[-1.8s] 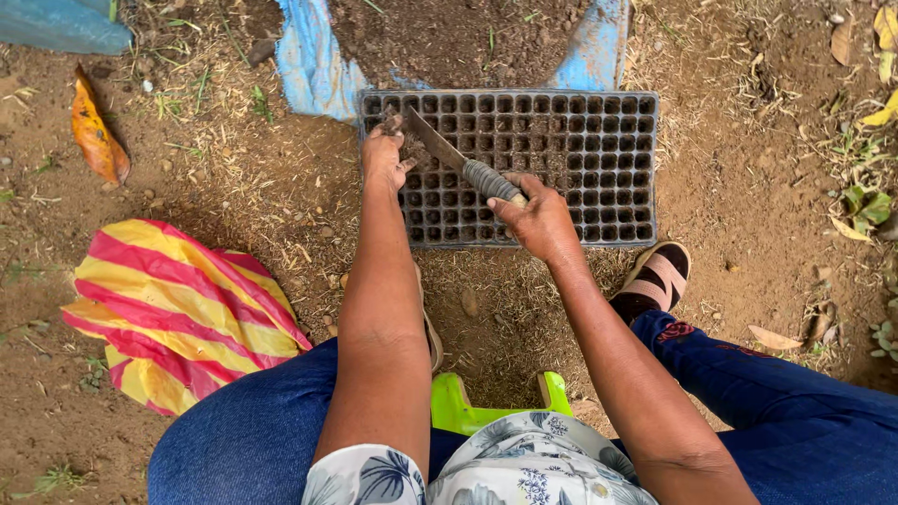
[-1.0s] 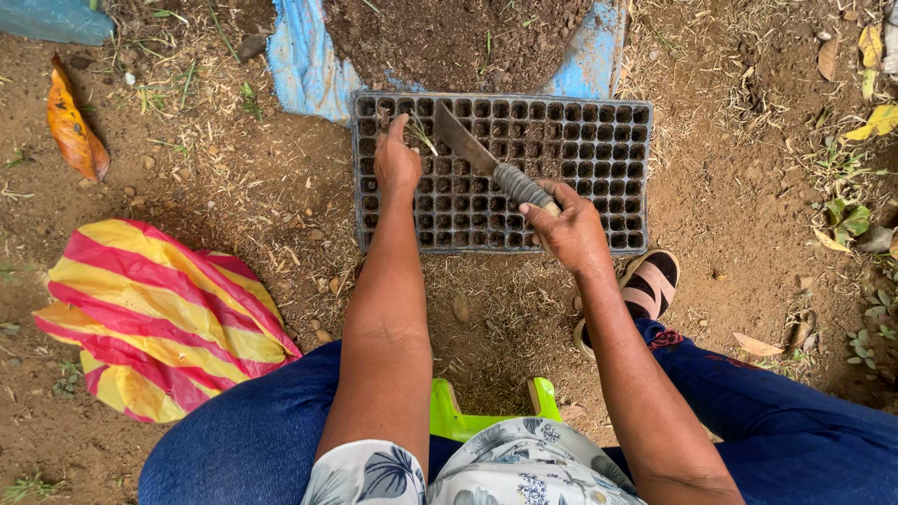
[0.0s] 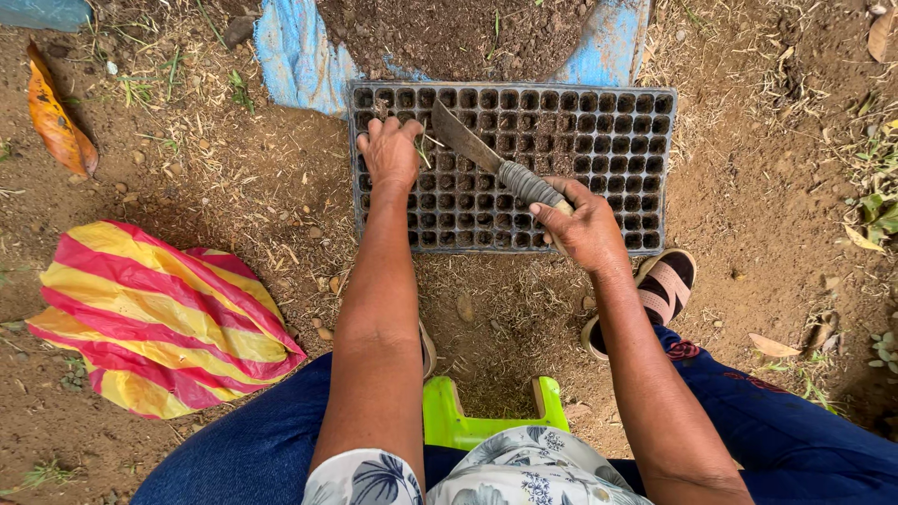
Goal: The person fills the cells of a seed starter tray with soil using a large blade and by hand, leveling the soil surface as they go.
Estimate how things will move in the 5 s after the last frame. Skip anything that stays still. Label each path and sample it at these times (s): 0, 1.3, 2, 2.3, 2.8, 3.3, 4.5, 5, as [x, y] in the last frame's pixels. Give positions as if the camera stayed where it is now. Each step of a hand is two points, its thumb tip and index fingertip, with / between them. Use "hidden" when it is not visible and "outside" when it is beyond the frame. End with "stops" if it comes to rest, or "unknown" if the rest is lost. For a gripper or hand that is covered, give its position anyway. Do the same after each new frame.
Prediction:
large blade with gray wrapped handle: [501, 166] [496, 144] [497, 145] [504, 144] [503, 142] [524, 128] [491, 66] [482, 87]
left hand: [403, 147]/[419, 134] [402, 132]/[418, 129] [418, 134]/[426, 121] [351, 103]/[349, 106] [420, 162]/[409, 135] [444, 135]/[446, 122] [421, 16]/[396, 28] [408, 25]/[391, 56]
right hand: [532, 210]/[541, 186] [533, 187]/[540, 167] [530, 190]/[539, 170] [537, 186]/[544, 167] [537, 184]/[544, 165] [562, 171]/[564, 153] [515, 99]/[524, 81] [498, 141]/[518, 109]

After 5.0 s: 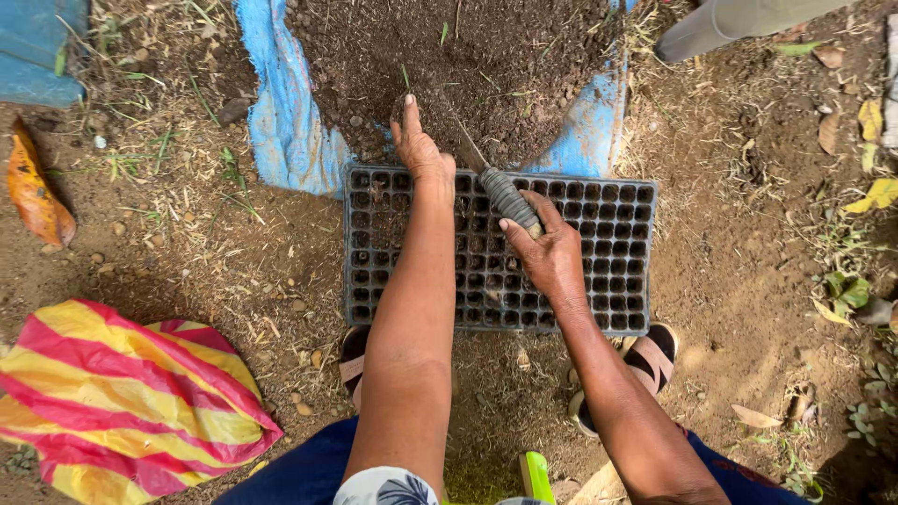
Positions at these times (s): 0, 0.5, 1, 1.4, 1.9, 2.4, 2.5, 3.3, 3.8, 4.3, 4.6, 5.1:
large blade with gray wrapped handle: [487, 171] [508, 268] [665, 315] [708, 307] [625, 256] [632, 255] [657, 262] [717, 275] [628, 269] [585, 262] [588, 253] [594, 252]
left hand: [411, 99]/[392, 121] [433, 188]/[390, 202] [576, 227]/[536, 208] [627, 225]/[588, 200] [542, 160]/[501, 153] [557, 177]/[543, 162] [584, 177]/[573, 167] [642, 184]/[618, 176] [527, 188]/[515, 174] [489, 201]/[481, 192] [496, 204]/[484, 201] [493, 205]/[493, 188]
right hand: [504, 225]/[523, 192] [537, 313]/[543, 281] [692, 364]/[696, 340] [733, 355]/[733, 340] [651, 302]/[653, 281] [655, 302]/[663, 280] [678, 306]/[686, 287] [734, 323]/[744, 309] [652, 317]/[659, 293] [614, 310]/[625, 281] [618, 299]/[626, 271] [629, 299]/[636, 271]

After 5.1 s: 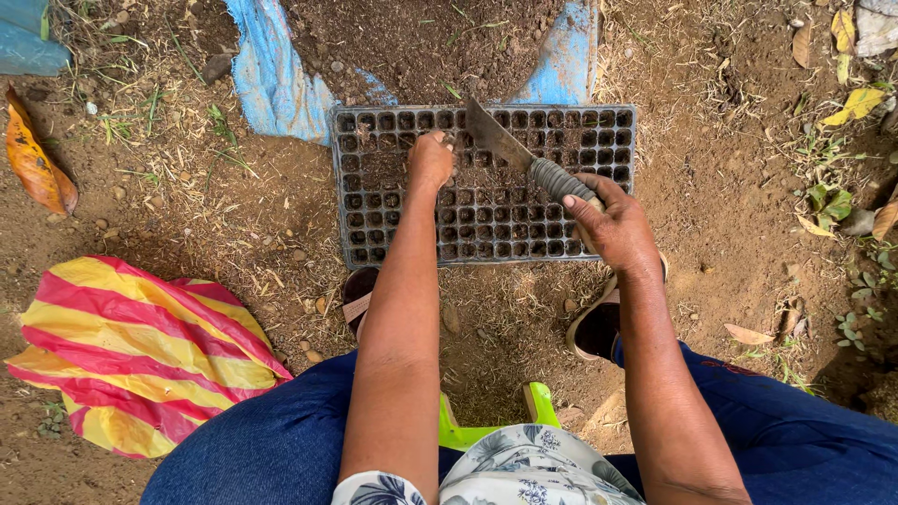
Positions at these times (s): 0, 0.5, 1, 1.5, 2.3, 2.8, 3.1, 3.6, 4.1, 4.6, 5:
large blade with gray wrapped handle: [530, 164] [538, 150] [541, 140] [549, 99] [562, 86] [542, 89] [546, 127] [540, 183] [620, 187] [542, 197] [529, 198]
left hand: [449, 150]/[448, 135] [434, 145]/[442, 136] [435, 145]/[441, 141] [478, 153]/[470, 144] [458, 55]/[415, 49] [463, 36]/[446, 33] [439, 84]/[402, 65] [446, 151]/[427, 128] [531, 132]/[533, 126] [444, 148]/[428, 136] [406, 164]/[403, 143]
right hand: [564, 202]/[573, 181] [573, 186]/[580, 169] [580, 175]/[583, 159] [583, 146]/[596, 124] [587, 124]/[597, 112] [576, 139]/[586, 119] [595, 177]/[600, 154] [582, 228]/[589, 204] [649, 234]/[661, 215] [576, 238]/[585, 215] [561, 238]/[573, 215]

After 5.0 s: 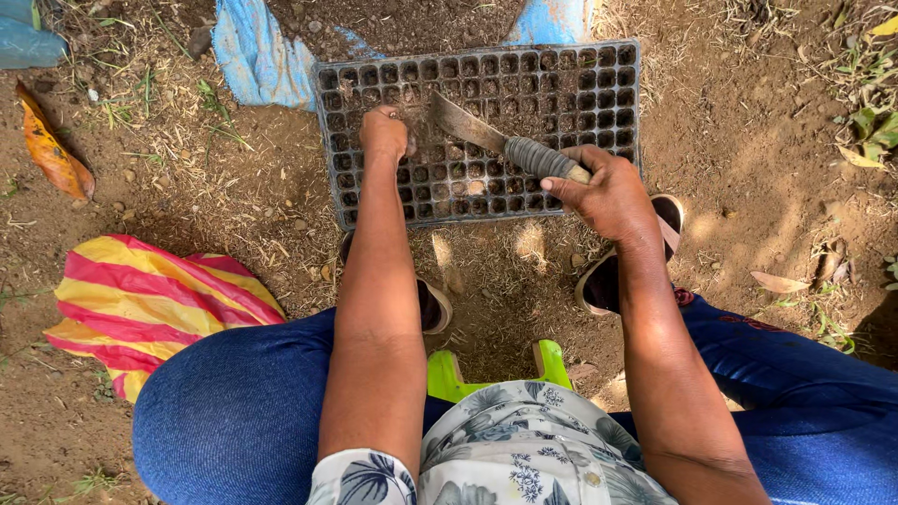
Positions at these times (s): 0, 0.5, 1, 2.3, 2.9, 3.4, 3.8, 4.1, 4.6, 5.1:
large blade with gray wrapped handle: [507, 146] [508, 149] [489, 158] [484, 155] [497, 113] [560, 44] [478, 31] [446, 50] [435, 63] [467, 173]
left hand: [396, 125]/[392, 104] [410, 159]/[412, 141] [413, 157]/[414, 144] [412, 159]/[413, 142] [211, 138]/[236, 123] [331, 12]/[320, 6] outside/[360, 11] outside/[359, 15] [343, 7]/[342, 36] [377, 116]/[366, 135]
right hand: [541, 186]/[556, 161] [541, 191]/[555, 166] [522, 196]/[542, 166] [519, 197]/[535, 167] [541, 152]/[548, 134] [602, 72]/[605, 70] [508, 59]/[514, 52] [471, 86]/[483, 74] [464, 116]/[481, 88] [509, 202]/[520, 181]

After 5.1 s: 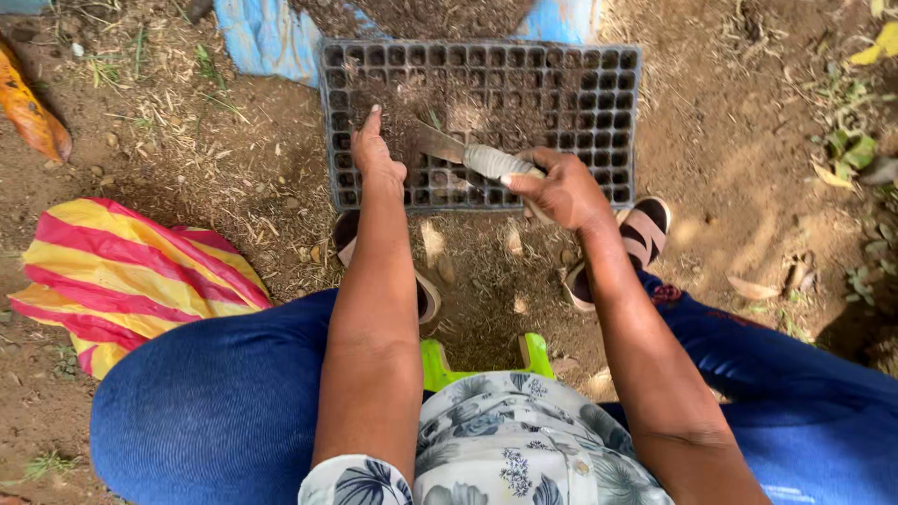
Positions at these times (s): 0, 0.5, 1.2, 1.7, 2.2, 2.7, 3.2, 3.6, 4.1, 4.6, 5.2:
large blade with gray wrapped handle: [467, 154] [598, 173] [442, 167] [468, 129] [465, 139] [472, 137] [542, 108] [536, 128] [470, 124] [470, 125] [447, 162]
black plastic seed starter tray: [480, 126] [480, 126] [480, 126] [480, 126] [480, 126] [480, 126] [480, 126] [473, 146] [417, 149] [409, 144] [409, 144]
left hand: [379, 106]/[365, 125] [521, 137]/[482, 128] [372, 147]/[354, 151] [387, 103]/[379, 89] [395, 119]/[386, 111] [410, 118]/[404, 99] [344, 134]/[308, 126] [333, 150]/[313, 146] [261, 149]/[262, 146] [308, 160]/[261, 141] [360, 169]/[339, 133]
right hand: [506, 182]/[516, 166] [631, 208]/[642, 195] [482, 196]/[490, 180] [506, 167]/[516, 150] [505, 175]/[518, 152] [513, 172]/[525, 152] [579, 151]/[587, 140] [572, 159]/[578, 154] [501, 159]/[504, 155] [499, 156]/[502, 156] [489, 188]/[495, 172]

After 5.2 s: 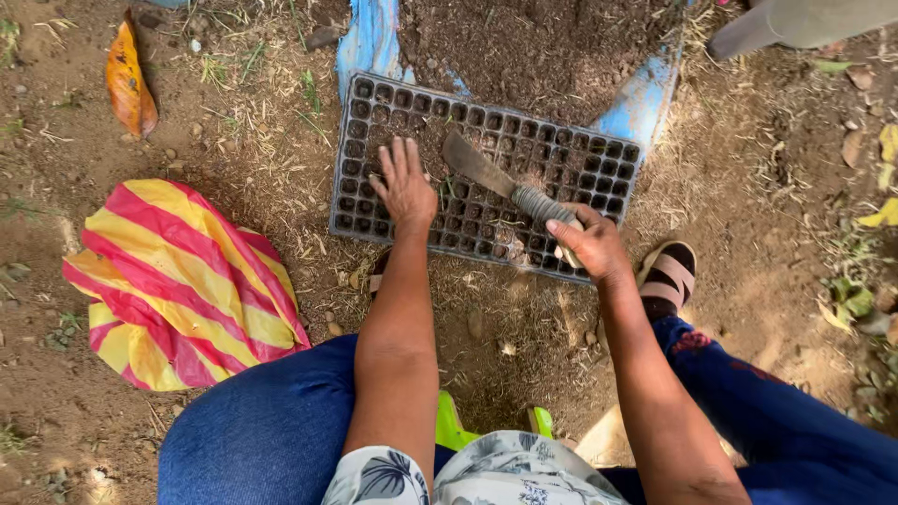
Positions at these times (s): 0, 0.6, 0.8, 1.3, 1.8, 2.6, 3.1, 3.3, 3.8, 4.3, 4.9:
large blade with gray wrapped handle: [515, 192] [572, 100] [576, 73] [512, 60] [505, 76] [617, 173] [676, 174] [633, 166] [554, 155] [480, 136] [462, 140]
left hand: [421, 180]/[410, 143] [438, 98]/[434, 77] [427, 56]/[419, 39] [440, 20]/[412, 22] [424, 8]/[405, 43] [534, 135]/[508, 114] [578, 136]/[562, 125] [527, 130]/[513, 108] [445, 117]/[421, 99] [388, 122]/[385, 103] [383, 126]/[377, 112]
right hand: [553, 224]/[556, 211] [601, 136]/[607, 127] [611, 107]/[621, 96] [534, 89]/[540, 83] [525, 125]/[539, 111] [655, 214]/[661, 195] [710, 222]/[723, 197] [666, 207]/[671, 188] [592, 190]/[602, 169] [517, 166]/[524, 155] [500, 169]/[508, 153]

